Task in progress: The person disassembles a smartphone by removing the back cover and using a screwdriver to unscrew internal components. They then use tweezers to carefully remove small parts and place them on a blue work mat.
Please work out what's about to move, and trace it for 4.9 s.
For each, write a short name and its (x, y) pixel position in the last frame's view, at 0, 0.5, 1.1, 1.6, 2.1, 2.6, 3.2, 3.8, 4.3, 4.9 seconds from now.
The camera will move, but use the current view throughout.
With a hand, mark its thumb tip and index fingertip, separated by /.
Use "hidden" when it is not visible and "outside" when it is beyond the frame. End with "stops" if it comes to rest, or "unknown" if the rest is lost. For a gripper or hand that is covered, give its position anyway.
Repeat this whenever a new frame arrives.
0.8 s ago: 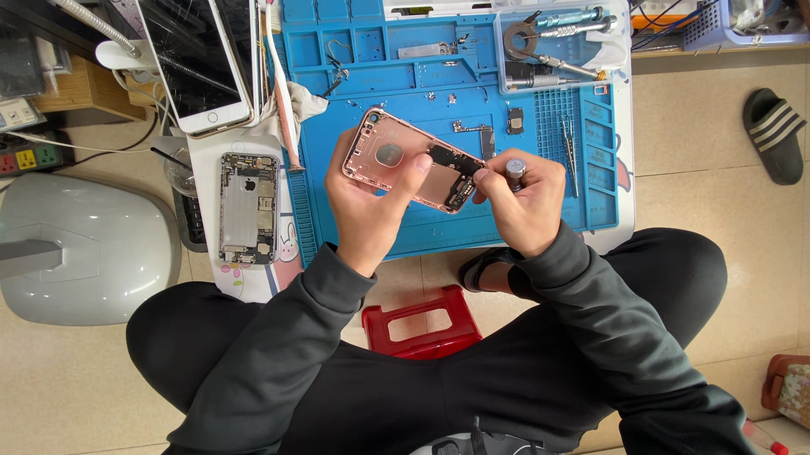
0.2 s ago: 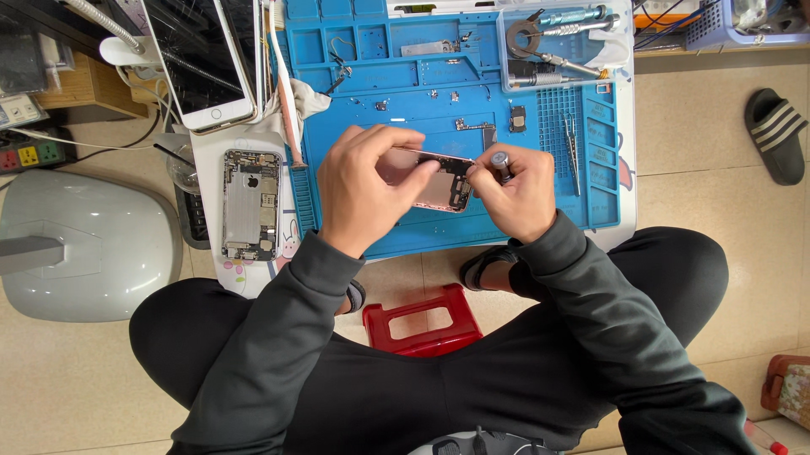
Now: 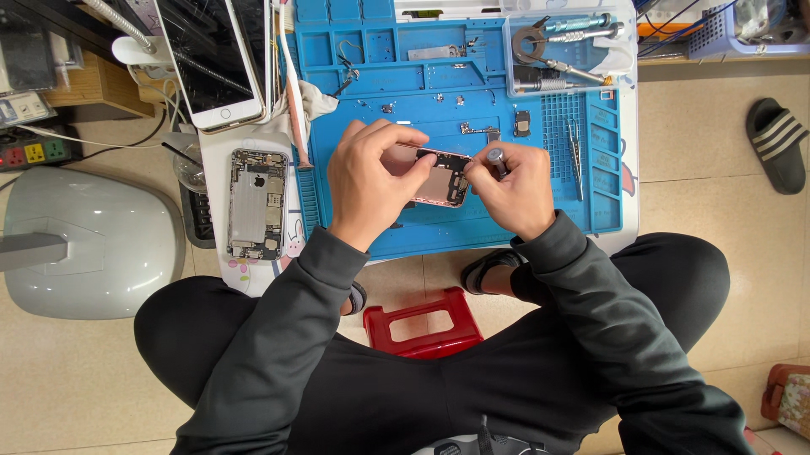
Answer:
silver precision screwdriver: (497, 161) (484, 149) (512, 129) (629, 60) (594, 50) (577, 56) (576, 49) stops
curved metal tweezers: (576, 159) (576, 159) (576, 159) (576, 159) (576, 159) (576, 159) (576, 159) (573, 158) (555, 177) (526, 199)
left hand: (431, 157)/(426, 143) (425, 148)/(415, 142) (424, 152)/(414, 148) (439, 152)/(429, 149) (459, 187)/(448, 158) (459, 186)/(451, 152) (459, 185)/(451, 150) (452, 188)/(450, 157) (438, 181)/(448, 160) (440, 181)/(447, 160)
right hand: (475, 161)/(472, 178) (468, 148)/(467, 161) (499, 120)/(491, 141) (639, 37)/(617, 47) (598, 56)/(593, 45) (600, 64)/(587, 62) (568, 151)/(580, 147) (581, 152)/(577, 137) (544, 171)/(551, 151) (499, 197)/(494, 191)

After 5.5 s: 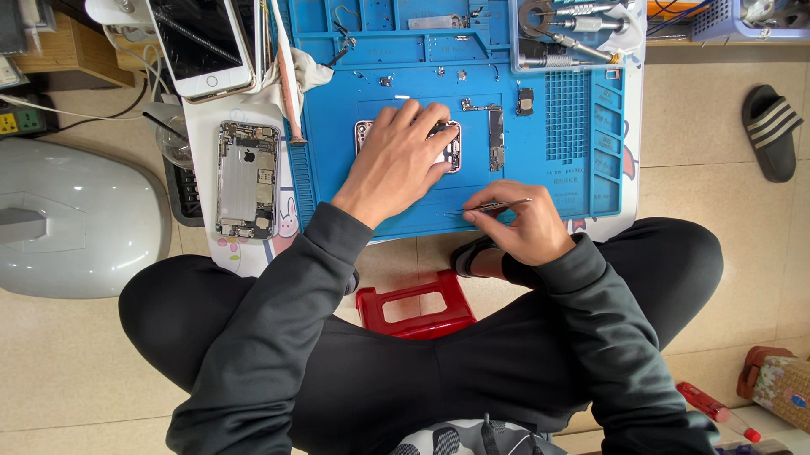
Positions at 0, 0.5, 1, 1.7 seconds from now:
curved metal tweezers: (491, 207) (488, 210) (487, 209) (522, 164)
left hand: (444, 165)/(448, 138) (447, 173)/(451, 137) (447, 173)/(449, 140) (453, 174)/(452, 158)
right hand: (466, 208)/(467, 207) (464, 210)/(464, 213) (464, 212)/(462, 214) (491, 166)/(491, 163)

